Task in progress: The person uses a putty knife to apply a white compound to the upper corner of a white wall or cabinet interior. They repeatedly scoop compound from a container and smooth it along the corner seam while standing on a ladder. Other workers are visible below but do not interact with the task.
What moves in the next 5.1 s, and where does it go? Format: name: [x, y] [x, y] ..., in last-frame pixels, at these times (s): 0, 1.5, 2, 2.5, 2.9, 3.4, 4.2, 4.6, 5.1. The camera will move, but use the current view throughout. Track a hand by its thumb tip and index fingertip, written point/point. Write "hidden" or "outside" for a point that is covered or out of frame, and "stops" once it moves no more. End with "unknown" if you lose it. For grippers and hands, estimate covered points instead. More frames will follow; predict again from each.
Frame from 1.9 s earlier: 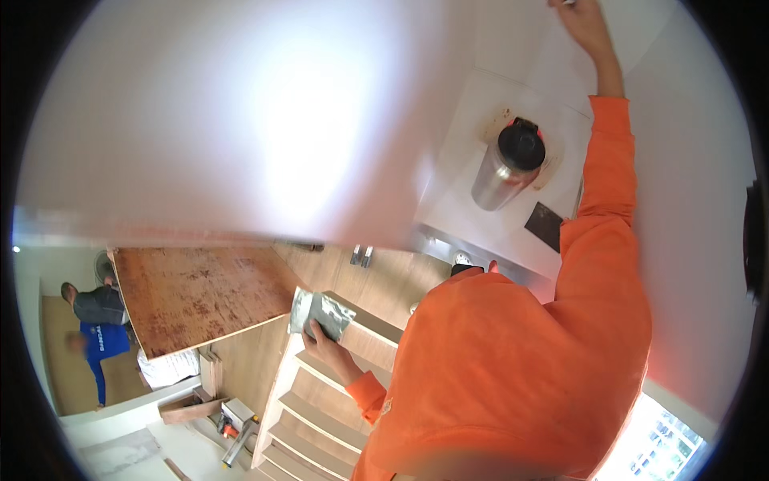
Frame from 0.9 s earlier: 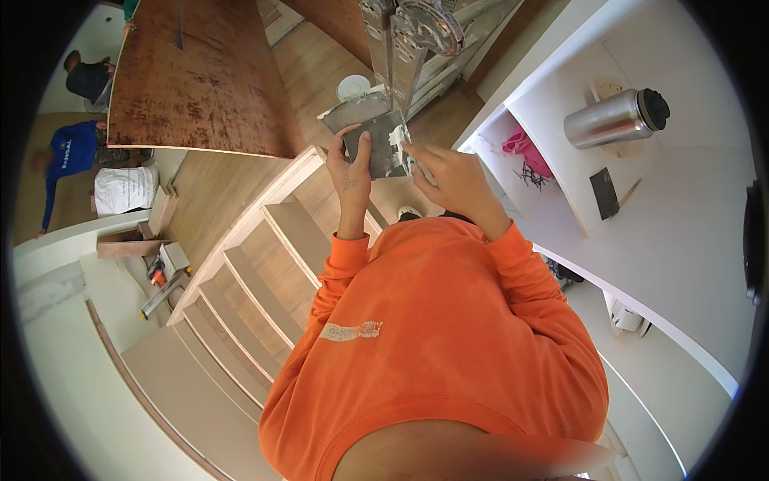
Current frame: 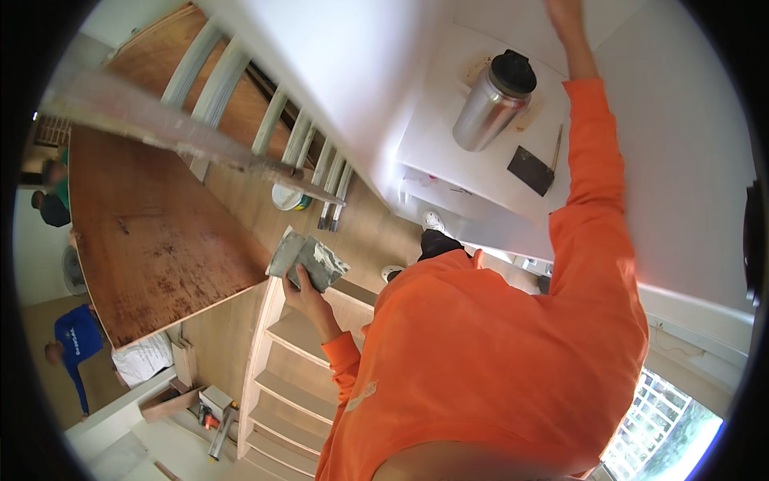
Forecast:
pair of metal putty scrapers with white compound: [306, 260] [329, 271] [328, 273] [327, 273] [327, 275] stops
left hand: [300, 266]/[296, 262] [295, 262]/[295, 265] [298, 263]/[297, 267] [296, 263]/[292, 266] [296, 266]/[293, 269] [295, 267]/[291, 271] [294, 269]/[292, 271] [292, 269]/[293, 272] [291, 276]/[290, 278]
right hand: outside [456, 1]/outside outside outside outside outside stops

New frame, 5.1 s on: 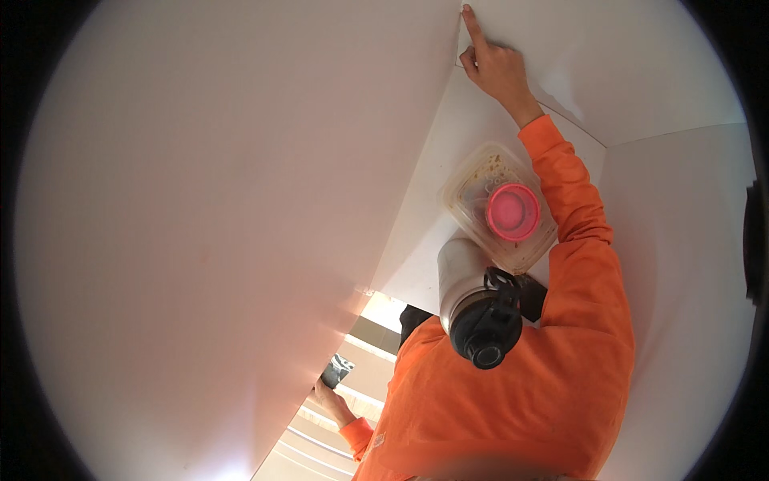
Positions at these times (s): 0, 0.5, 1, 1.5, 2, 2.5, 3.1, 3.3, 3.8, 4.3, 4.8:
right hand: [471, 49]/[471, 7] [476, 45]/[473, 7] [476, 37]/outside [475, 43]/[470, 4] [473, 52]/[463, 14] [475, 70]/[463, 36] [470, 81]/[460, 49] [470, 83]/[460, 51] [475, 86]/[464, 57] [475, 90]/[472, 51] [484, 93]/[486, 58]

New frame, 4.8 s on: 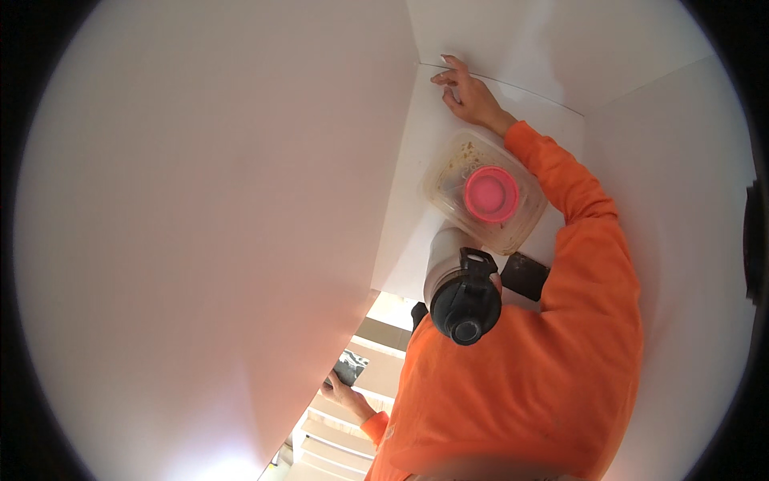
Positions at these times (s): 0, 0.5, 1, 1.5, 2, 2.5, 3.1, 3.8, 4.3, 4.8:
pair of metal putty scrapers with white compound: [348, 367] [349, 365] [349, 365] [349, 362] [344, 341] [334, 345] [328, 359] [327, 363] [312, 372] [306, 374]
left hand: [325, 370]/[321, 365] [329, 369]/[325, 365] [330, 368]/[325, 364] [332, 368]/[329, 364] [332, 350]/[330, 338] [322, 352]/[323, 340] [320, 365]/[321, 353] [317, 370]/[317, 359] [307, 380]/[305, 371] [303, 383]/[300, 376]
right hand: [447, 91]/[442, 58] [426, 87]/[436, 61] [433, 82]/[437, 61] [466, 50]/[467, 32] [464, 322]/[539, 314] [365, 368]/[357, 365] [367, 389]/[356, 388] [378, 394]/[360, 382] [395, 398]/[403, 390] [384, 21]/[372, 4]

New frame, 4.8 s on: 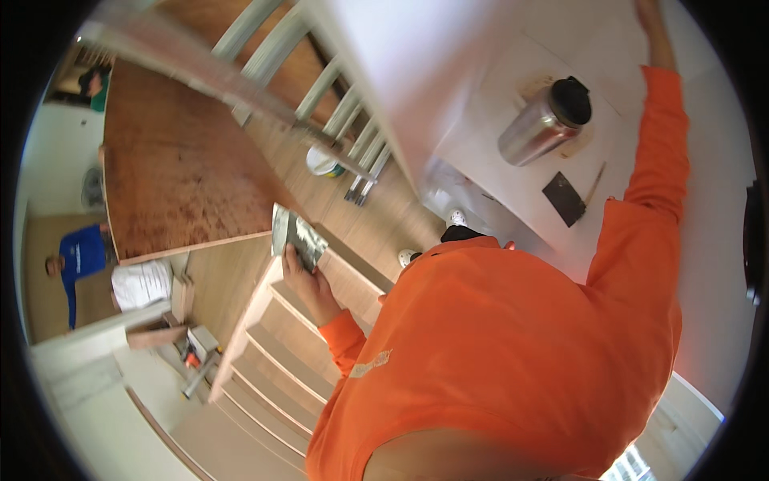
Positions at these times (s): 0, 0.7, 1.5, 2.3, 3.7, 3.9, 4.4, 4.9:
pair of metal putty scrapers with white compound: [298, 238] [323, 264] [332, 266] [336, 260] [344, 202] [350, 217] [351, 236] [342, 242]
left hand: [288, 248]/[289, 240] [296, 250]/[299, 244] [305, 245]/[307, 241] [308, 243]/[308, 239] [327, 207]/[333, 195] [334, 220]/[341, 208] [335, 239]/[342, 226] [326, 243]/[332, 230]
right hand: outside [535, 58]/[531, 30] [535, 48]/[531, 19] [539, 48]/[529, 24] [416, 259]/[406, 208] [392, 264]/[385, 212] [393, 278]/[371, 243] [398, 270]/[386, 235]

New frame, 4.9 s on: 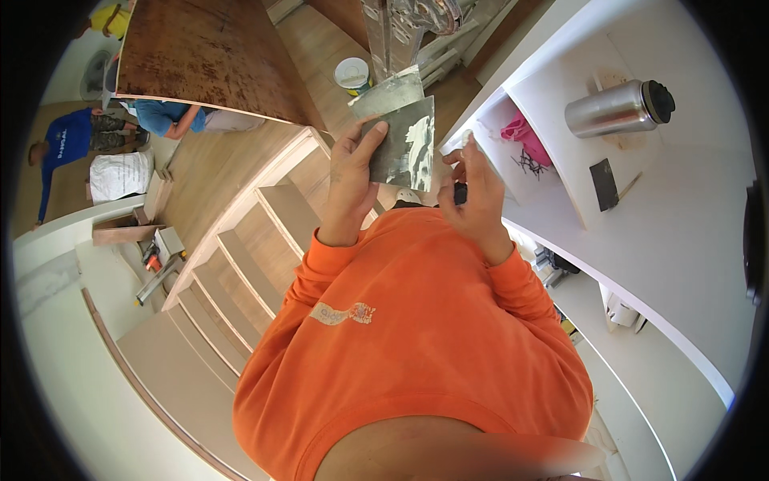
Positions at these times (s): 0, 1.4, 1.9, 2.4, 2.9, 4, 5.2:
pair of metal putty scrapers with white compound: [398, 131] [413, 149] [415, 145] [407, 143] [402, 138] [395, 131] hidden
left hand: [381, 124]/[388, 116] [398, 141]/[409, 136] [397, 138]/[408, 132] [390, 136]/[399, 130] [388, 132]/[386, 123] [379, 127]/[376, 121] unknown
right hand: [448, 181]/[460, 134] [462, 223]/[445, 162] [465, 227]/[438, 176] [442, 186]/[443, 144] [470, 183]/[460, 165] [573, 209]/[561, 192] [625, 70]/[629, 53]

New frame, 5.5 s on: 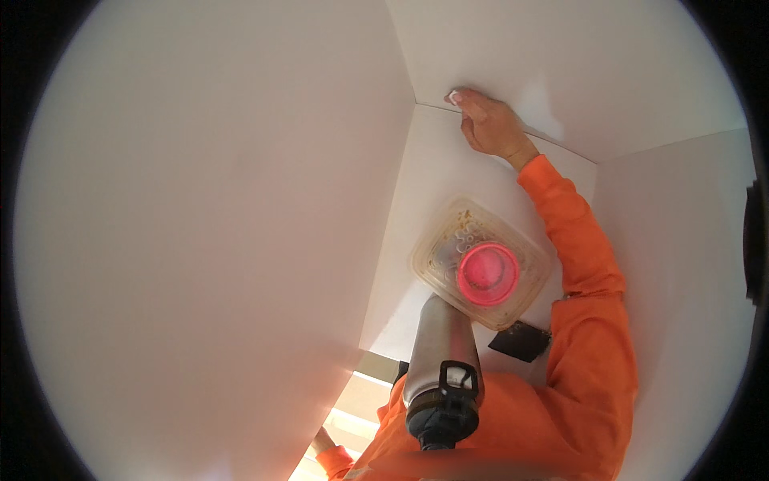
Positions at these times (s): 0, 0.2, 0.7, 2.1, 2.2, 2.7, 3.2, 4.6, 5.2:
right hand: [465, 118]/[447, 96] [463, 122]/[445, 106] [459, 125]/[445, 104] [450, 137]/[440, 113] [444, 147]/[431, 124] [449, 142]/[438, 114] [480, 136]/[476, 103] [450, 141]/[441, 108] [473, 134]/[459, 111]

